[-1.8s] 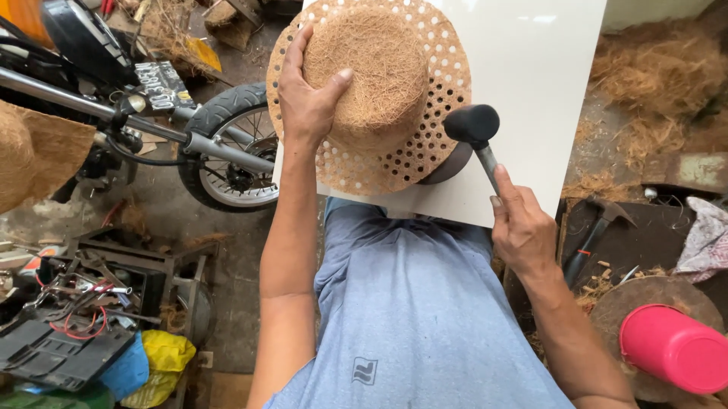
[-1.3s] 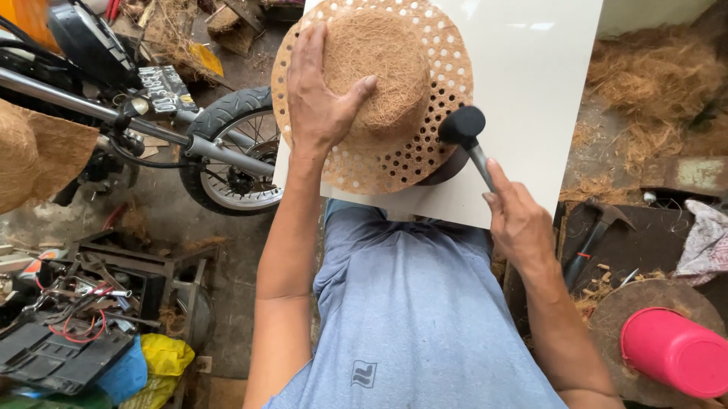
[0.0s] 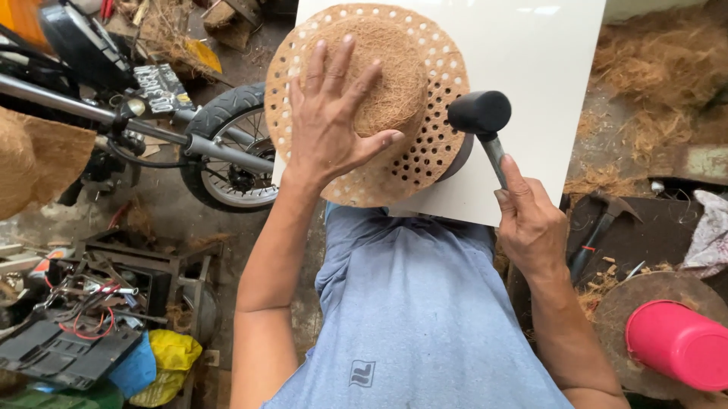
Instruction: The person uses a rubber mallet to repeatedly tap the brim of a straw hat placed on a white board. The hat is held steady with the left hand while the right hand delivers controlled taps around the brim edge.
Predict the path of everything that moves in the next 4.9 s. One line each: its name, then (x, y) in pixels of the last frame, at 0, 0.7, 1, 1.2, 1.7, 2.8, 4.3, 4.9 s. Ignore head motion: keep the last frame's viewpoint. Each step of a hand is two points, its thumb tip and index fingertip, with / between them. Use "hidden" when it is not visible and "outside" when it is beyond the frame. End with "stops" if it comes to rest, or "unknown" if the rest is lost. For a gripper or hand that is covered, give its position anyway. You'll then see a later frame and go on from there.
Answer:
black rubber mallet: (488, 133) (477, 147) (474, 144) (473, 130) (479, 129) (469, 126) (487, 131) (457, 126)
left hand: (403, 135)/(376, 60) (402, 136)/(379, 62) (408, 135)/(379, 58) (413, 140)/(392, 63) (404, 139)/(395, 65) (409, 130)/(403, 57) (402, 135)/(395, 61) (394, 138)/(390, 67)
right hand: (501, 191)/(505, 161) (498, 197)/(498, 163) (493, 197)/(493, 162) (489, 182)/(490, 150) (495, 179)/(498, 147) (487, 177)/(484, 143) (502, 183)/(504, 151) (477, 170)/(474, 141)

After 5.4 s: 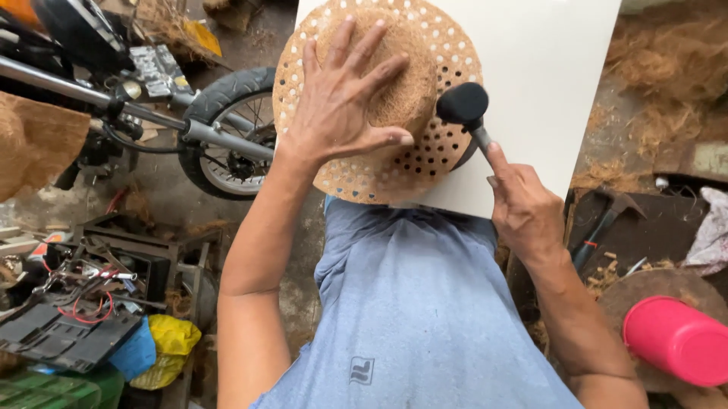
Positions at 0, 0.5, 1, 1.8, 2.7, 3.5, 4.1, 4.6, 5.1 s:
black rubber mallet: (474, 125) (484, 134) (484, 134) (478, 103) (496, 127) (474, 120) (497, 149) (476, 124) (501, 126)
left hand: (413, 139)/(407, 52) (415, 136)/(392, 40) (397, 91)/(350, 15) (413, 96)/(376, 16) (424, 136)/(408, 38) (424, 140)/(416, 42) (426, 151)/(430, 48) (435, 131)/(433, 37) (438, 133)/(427, 36)
right hand: (495, 175)/(491, 143) (504, 183)/(500, 148) (500, 188)/(502, 151) (497, 158)/(495, 124) (511, 181)/(516, 147) (497, 171)/(498, 136) (517, 201)/(515, 168) (498, 174)/(497, 142) (511, 183)/(515, 147)

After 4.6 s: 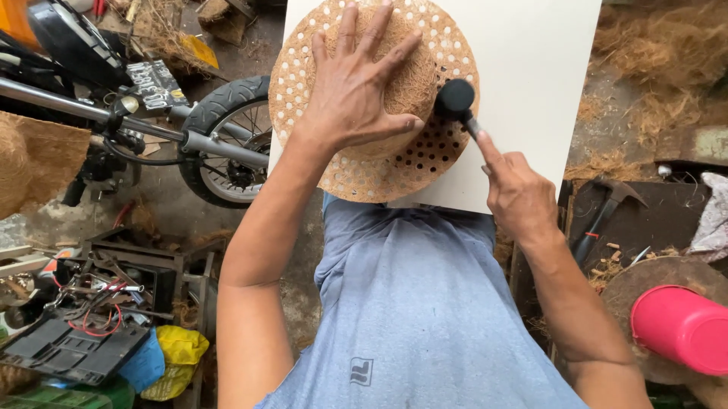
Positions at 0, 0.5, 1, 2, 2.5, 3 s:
black rubber mallet: (466, 117) (491, 118) (478, 110) (472, 97) (486, 122) (469, 112)
left hand: (425, 125)/(419, 33) (428, 127)/(413, 32) (404, 134)/(407, 49) (404, 132)/(408, 46) (399, 137)/(414, 50) (399, 146)/(423, 62)
right hand: (491, 166)/(488, 134) (504, 174)/(506, 138) (496, 160)/(496, 130) (491, 151)/(488, 116) (508, 174)/(507, 138) (492, 168)/(485, 138)

